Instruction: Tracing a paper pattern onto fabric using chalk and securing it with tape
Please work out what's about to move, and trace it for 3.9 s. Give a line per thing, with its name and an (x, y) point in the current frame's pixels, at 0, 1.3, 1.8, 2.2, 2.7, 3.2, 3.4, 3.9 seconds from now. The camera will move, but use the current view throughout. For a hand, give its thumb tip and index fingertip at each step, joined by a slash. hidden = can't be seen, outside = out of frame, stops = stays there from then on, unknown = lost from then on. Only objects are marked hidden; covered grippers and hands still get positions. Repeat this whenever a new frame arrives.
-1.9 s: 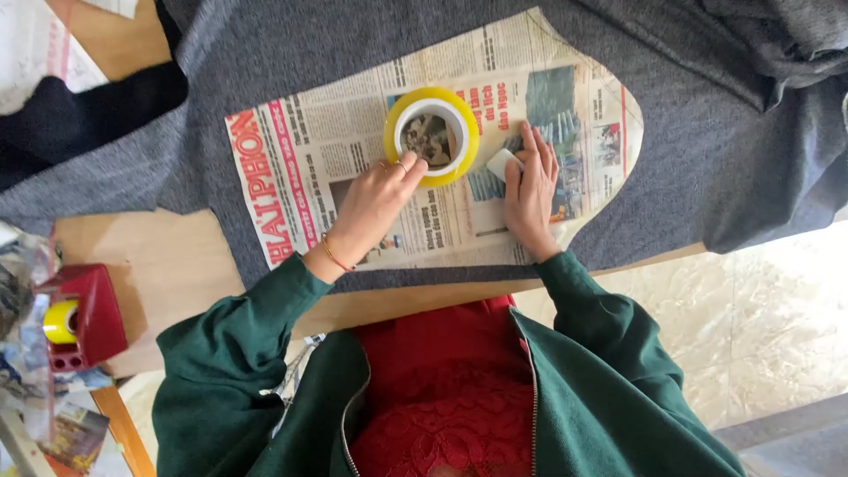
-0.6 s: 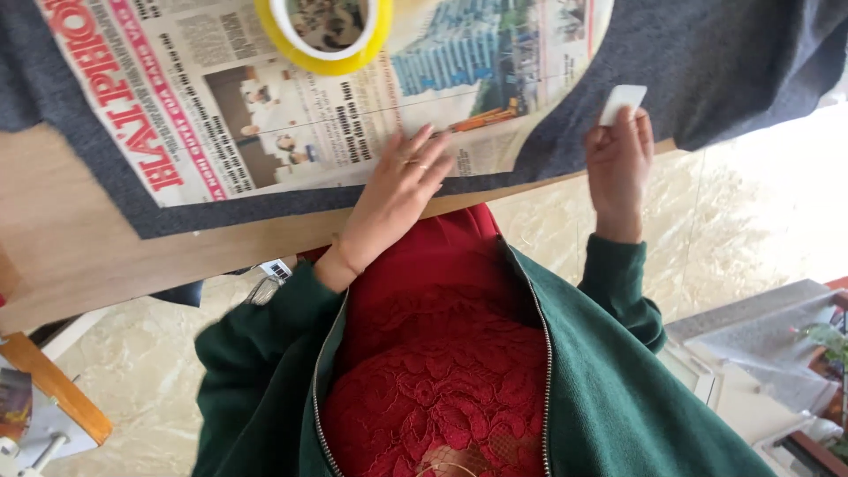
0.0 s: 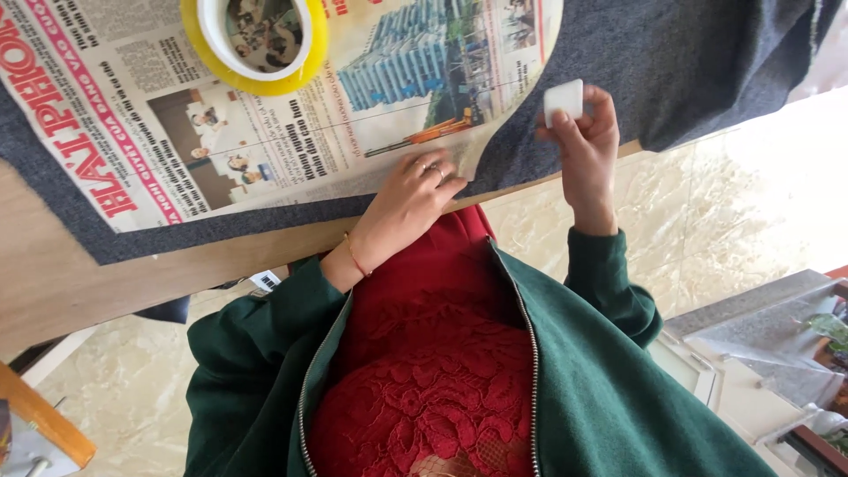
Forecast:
white tailor's chalk: (563, 102) (586, 60) (312, 133) (40, 202) (52, 198) outside (22, 204) outside
left hand: (444, 187)/(461, 184) (500, 145)/(518, 98) (325, 173)/(295, 139) (211, 194)/(104, 195) (211, 199)/(104, 197) (210, 199)/(100, 199) (209, 200)/(101, 195) (216, 198)/(105, 195)
right hand: (557, 113)/(576, 95) (593, 49)/(588, 60) (314, 146)/(310, 125) (41, 202)/(47, 198) (48, 195)/(61, 190) outside/(6, 200) (25, 204)/(28, 199) outside

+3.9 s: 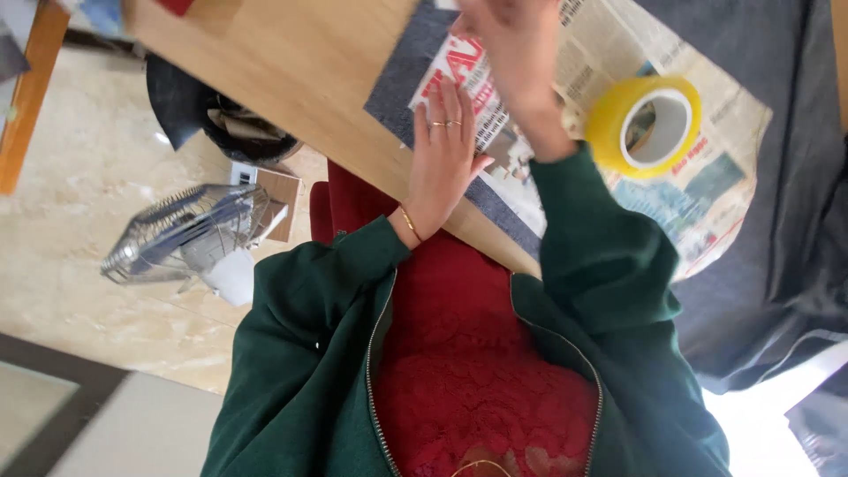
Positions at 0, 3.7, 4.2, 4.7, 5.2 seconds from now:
white tailor's chalk: (448, 4) (639, 308) (653, 305) (649, 323) (644, 308)
right hand: outside (646, 315)/(652, 309) (653, 310)/(661, 308) (643, 329)/(660, 325) (641, 315)/(652, 307)

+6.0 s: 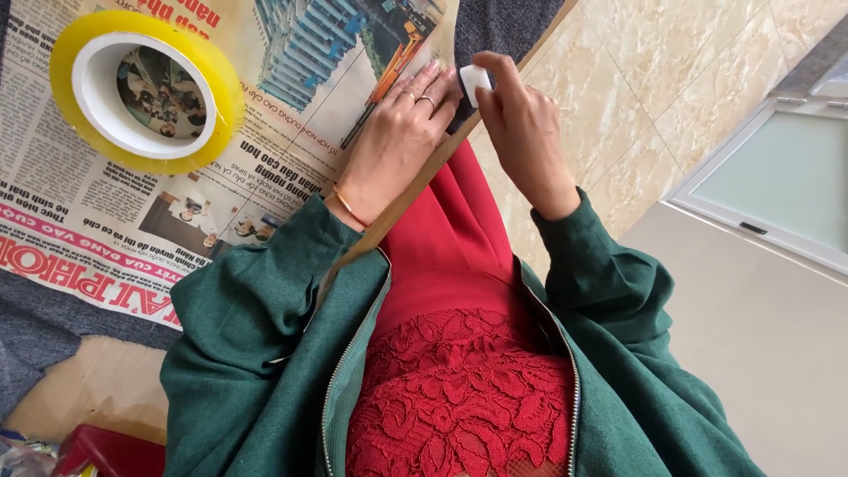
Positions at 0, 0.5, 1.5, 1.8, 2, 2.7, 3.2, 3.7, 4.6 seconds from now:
white tailor's chalk: (474, 83) (502, 114) (454, 113) (463, 111) (407, 166) (196, 372) (197, 370) (168, 398) hidden
left hand: (428, 113)/(459, 84) (437, 121)/(458, 77) (474, 144)/(446, 112) (474, 139)/(446, 111) (474, 142)/(447, 111) (287, 266)/(226, 303) (297, 267)/(239, 289) (313, 265)/(243, 283) (257, 264)/(214, 300)
right hand: (487, 88)/(478, 69) (505, 127)/(490, 85) (483, 99)/(459, 112) (487, 99)/(475, 108) (518, 63)/(498, 71) (201, 366)/(202, 358) (194, 368)/(186, 372) (167, 394)/(164, 394) (52, 388)/(48, 380)

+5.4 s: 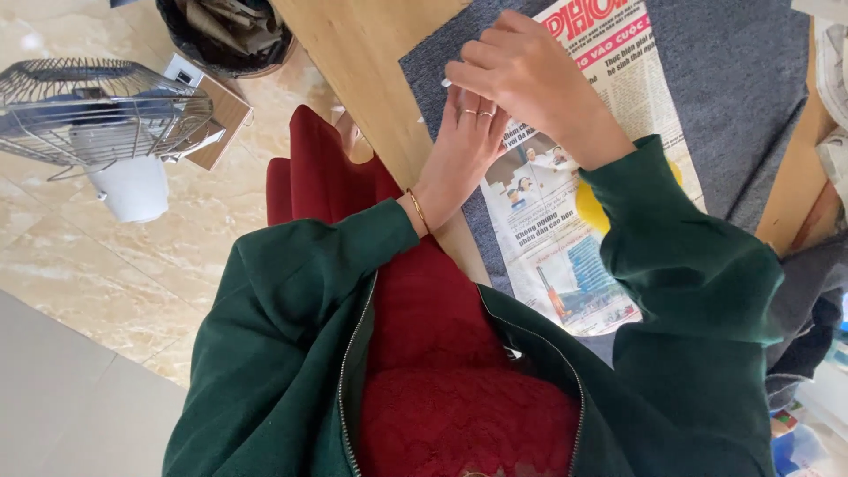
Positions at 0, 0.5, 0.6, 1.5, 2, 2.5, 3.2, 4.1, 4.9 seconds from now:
white tailor's chalk: (448, 82) (492, 46) (503, 36) (433, 93) (477, 58) (523, 223) (565, 373) (552, 335) (554, 358)
left hand: (505, 142)/(504, 90) (508, 146)/(504, 84) (510, 145)/(506, 80) (506, 145)/(502, 96) (508, 146)/(505, 81) (511, 149)/(512, 83) (534, 303)/(551, 305) (541, 322)/(553, 324) (532, 316)/(546, 318)
right hand: (457, 62)/(463, 73) (491, 43)/(510, 64) (526, 13)/(544, 34) (444, 71)/(451, 85) (492, 46)/(498, 52) unknown

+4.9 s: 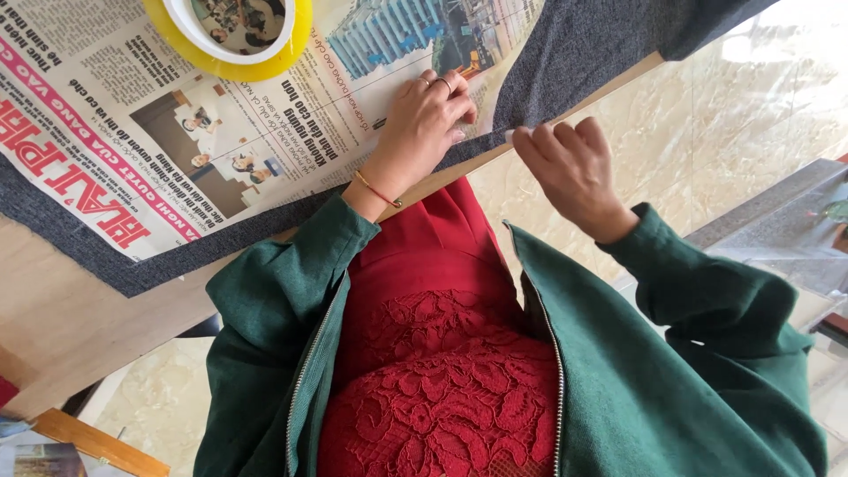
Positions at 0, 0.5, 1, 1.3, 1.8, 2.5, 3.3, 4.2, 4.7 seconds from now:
white tailor's chalk: (514, 134) (413, 167) (452, 155) (381, 181) (366, 183) (348, 202) (364, 195) (321, 205) (368, 184)
left hand: (460, 132)/(463, 119) (416, 147)/(391, 112) (416, 148)/(390, 111) (368, 163)/(344, 128) (360, 168)/(325, 133) (332, 179)/(309, 153) (326, 169)/(309, 158) (331, 172)/(293, 164) (331, 171)/(294, 165)
right hand: (528, 124)/(519, 132) (425, 160)/(423, 161) (463, 147)/(455, 152) (391, 171)/(384, 175) (384, 180)/(365, 178) (357, 199)/(355, 199) (375, 195)/(369, 191) (327, 196)/(326, 203) (371, 182)/(366, 184)

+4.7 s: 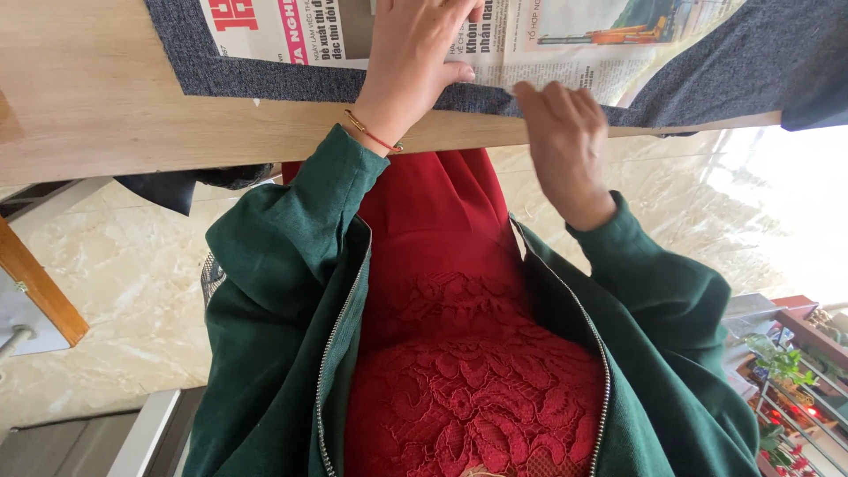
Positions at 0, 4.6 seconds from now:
white tailor's chalk: (510, 91) (369, 115)
right hand: (513, 92)/(511, 89) (374, 115)/(376, 109)

